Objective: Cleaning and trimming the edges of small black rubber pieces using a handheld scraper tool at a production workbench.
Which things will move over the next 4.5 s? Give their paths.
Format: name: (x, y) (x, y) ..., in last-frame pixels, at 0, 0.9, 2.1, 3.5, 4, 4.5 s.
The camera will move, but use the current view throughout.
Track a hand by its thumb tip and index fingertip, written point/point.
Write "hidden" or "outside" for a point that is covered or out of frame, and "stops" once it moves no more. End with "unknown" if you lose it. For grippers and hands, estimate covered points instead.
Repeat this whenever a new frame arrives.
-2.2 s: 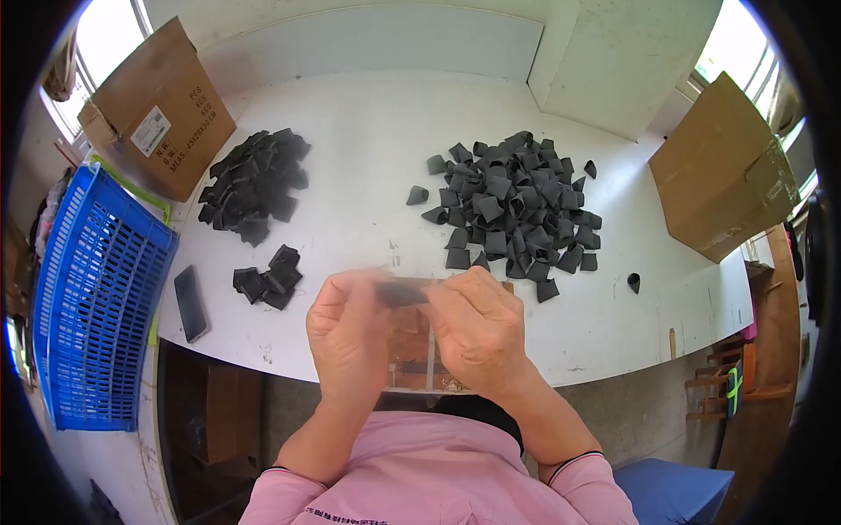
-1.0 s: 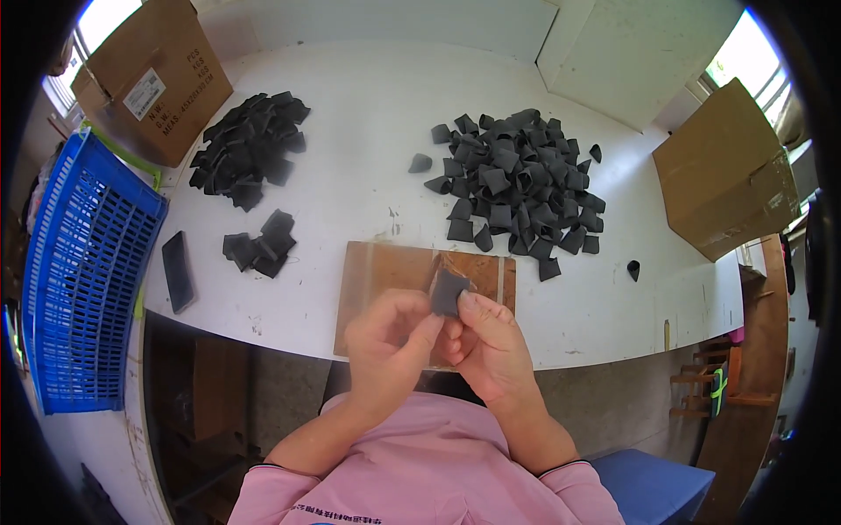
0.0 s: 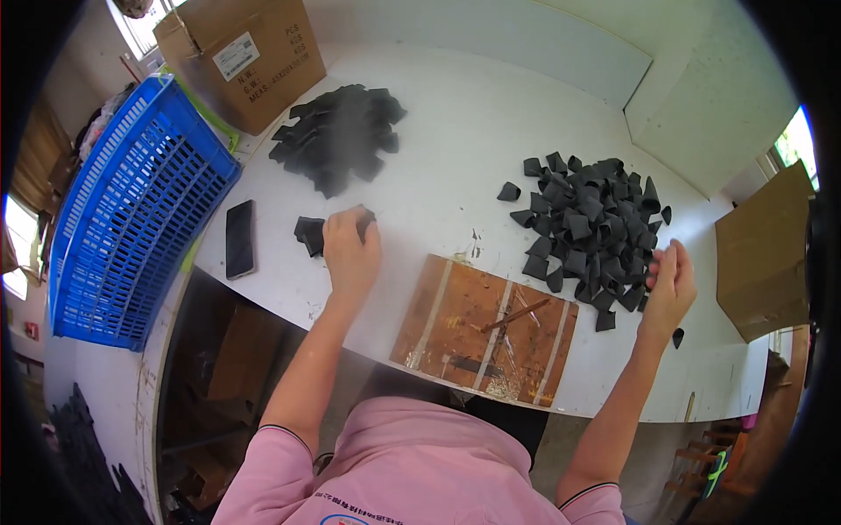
black rubber piece: (364, 220) (488, 355) (496, 358) (503, 306) hidden hidden
small bunch of black rubber pieces: (315, 235) (315, 235) (315, 235) (315, 235) (342, 243) (383, 241)
left hand: (370, 225)/(363, 215) (463, 360)/(455, 337) (474, 340)/(477, 327) (479, 295)/(482, 293) (378, 255)/(348, 220) (383, 245)/(387, 236)
right hand: (668, 247)/(662, 240) (501, 338)/(490, 337) (516, 345)/(499, 354) (521, 323)/(532, 310) (580, 281)/(570, 270) (516, 337)/(514, 331)

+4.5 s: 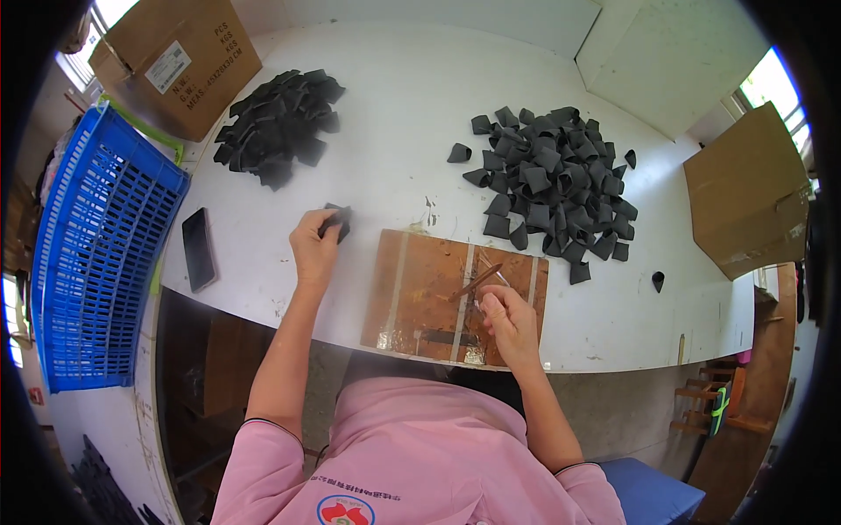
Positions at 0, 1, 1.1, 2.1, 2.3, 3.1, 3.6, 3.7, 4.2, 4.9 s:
small bunch of black rubber pieces: (336, 222) (410, 278) stops
black rubber piece: hidden (445, 310) (448, 319) (493, 305) (500, 291) (487, 309) (463, 273) (464, 280) (456, 267) (451, 263)
left hand: (338, 226)/(340, 216) (432, 312)/(428, 307) (440, 320)/(438, 314) (480, 317)/(476, 313) (497, 302)/(490, 301) (450, 294)/(459, 273) (439, 261)/(447, 245) (448, 263)/(449, 242) (430, 256)/(438, 256) (444, 266)/(446, 258)
right hand: (489, 299)/(486, 293) (460, 330)/(457, 321) (466, 326)/(462, 318) (504, 304)/(513, 293) (504, 298)/(508, 294) (503, 282)/(504, 305) (479, 255)/(479, 282) (476, 256)/(471, 278) (472, 292)/(493, 263) (479, 285)/(491, 282)

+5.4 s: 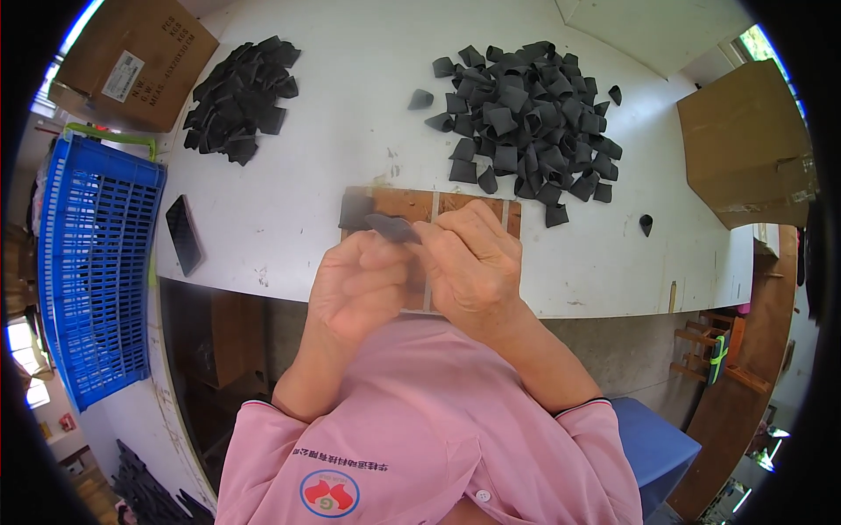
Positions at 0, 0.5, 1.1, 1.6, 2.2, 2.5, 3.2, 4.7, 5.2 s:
black rubber piece: hidden (384, 227) (371, 241) (385, 252) (417, 256) (438, 264) (415, 238) (420, 229) (408, 230)
left hand: (372, 239)/(374, 247) (372, 221)/(366, 215) (347, 232)/(353, 228) (372, 260)/(375, 264) (406, 264)/(398, 263) (419, 272)/(420, 256) (379, 243)/(384, 215) (385, 234)/(390, 224) (384, 232)/(386, 216)
right hand: (426, 242)/(426, 233) (454, 241)/(453, 239) (366, 268)/(381, 258) (398, 283)/(406, 284) (432, 261)/(432, 256) (453, 258)/(453, 251) (432, 214)/(435, 239) (428, 242)/(431, 224) (431, 237)/(435, 228)

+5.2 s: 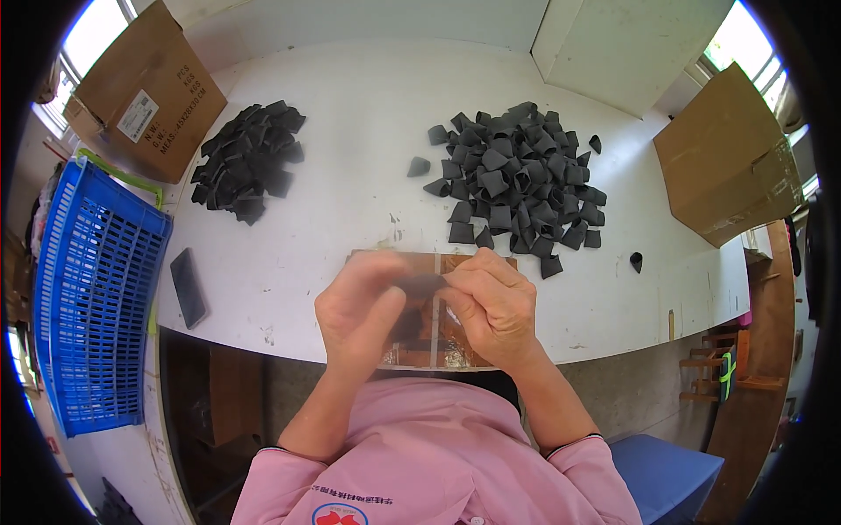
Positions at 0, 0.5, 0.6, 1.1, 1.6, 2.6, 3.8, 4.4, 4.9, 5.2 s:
black rubber piece: (420, 285) (440, 292) (439, 289) hidden hidden hidden hidden hidden hidden hidden
black rubber piece: hidden hidden hidden hidden (390, 294) (425, 322) (426, 288) (429, 293) (408, 282) (407, 282)
left hand: (400, 285)/(400, 272) (438, 289)/(434, 280) (433, 290)/(429, 281) (375, 280)/(360, 261) (378, 281)/(378, 276) (418, 337)/(416, 335) (398, 285)/(407, 256) (420, 284)/(414, 246) (383, 266)/(391, 279) (366, 263)/(382, 272)
right hand: (441, 292)/(445, 283) (445, 298)/(448, 289) (442, 295)/(447, 288) (486, 256)/(480, 256) (421, 342)/(431, 323) (432, 344)/(440, 330) (437, 263)/(438, 293) (442, 280)/(449, 265) (430, 294)/(434, 273) (427, 305)/(436, 272)

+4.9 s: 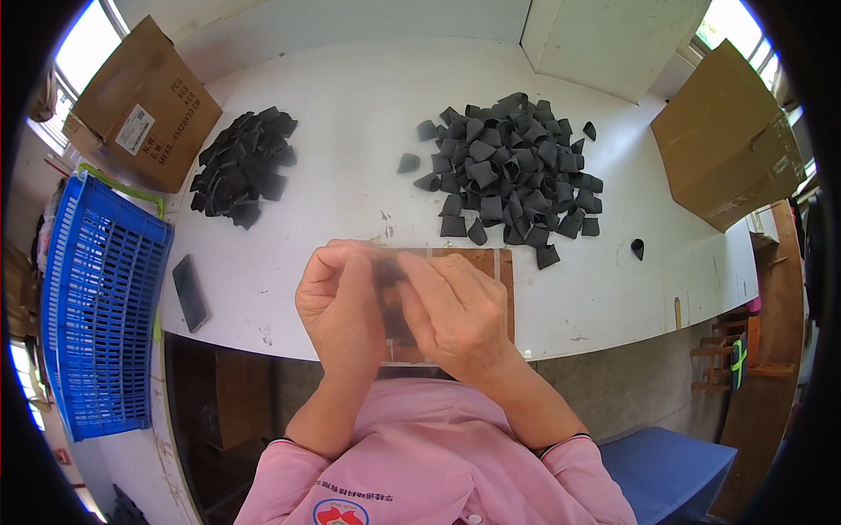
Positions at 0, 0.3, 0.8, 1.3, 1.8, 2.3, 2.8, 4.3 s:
black rubber piece: (385, 272) (384, 271) (395, 278) (389, 277) (487, 117) hidden hidden hidden
black rubber piece: (350, 263) (350, 263) (350, 263) (350, 263) (354, 262) (376, 312) (413, 346) (407, 280)
left hand: (358, 256)/(367, 269) (342, 254)/(359, 262) (357, 270)/(364, 282) (386, 279)/(385, 274) (344, 265)/(337, 253) (357, 299)/(357, 295) (394, 337)/(395, 331) (380, 262)/(372, 227)
right hand: (410, 284)/(411, 261) (407, 295)/(415, 261) (410, 285)/(413, 268) (410, 285)/(414, 270) (485, 200)/(468, 204) (389, 318)/(395, 309) (411, 328)/(407, 330) (419, 256)/(428, 257)

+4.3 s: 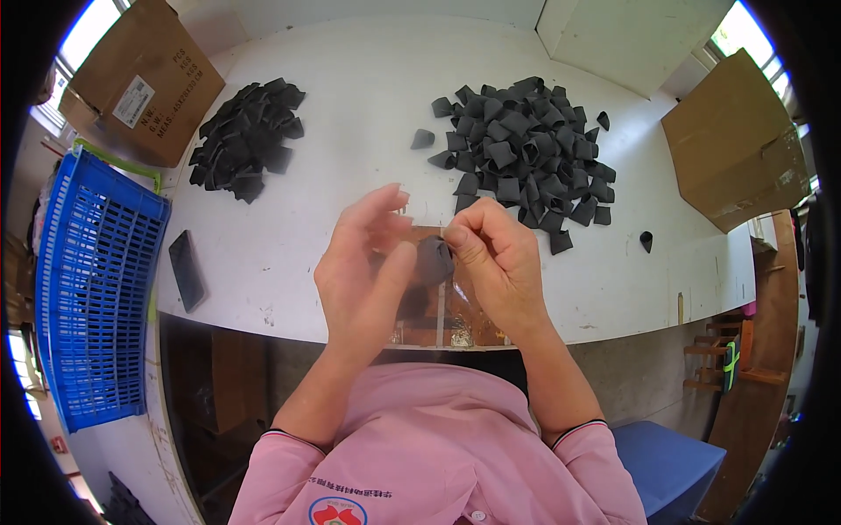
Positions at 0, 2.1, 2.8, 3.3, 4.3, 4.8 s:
black rubber piece: hidden (425, 320) (436, 323) (428, 312) (427, 253) (437, 254)
left hand: (404, 239)/(397, 201) (406, 308)/(413, 297) (419, 310)/(420, 314) (420, 310)/(418, 305) (395, 247)/(416, 212) (429, 259)/(432, 222)
right hand: (446, 234)/(453, 236) (442, 316)/(447, 308) (438, 337)/(449, 309) (441, 318)/(441, 307) (446, 225)/(445, 256) (426, 287)/(458, 239)

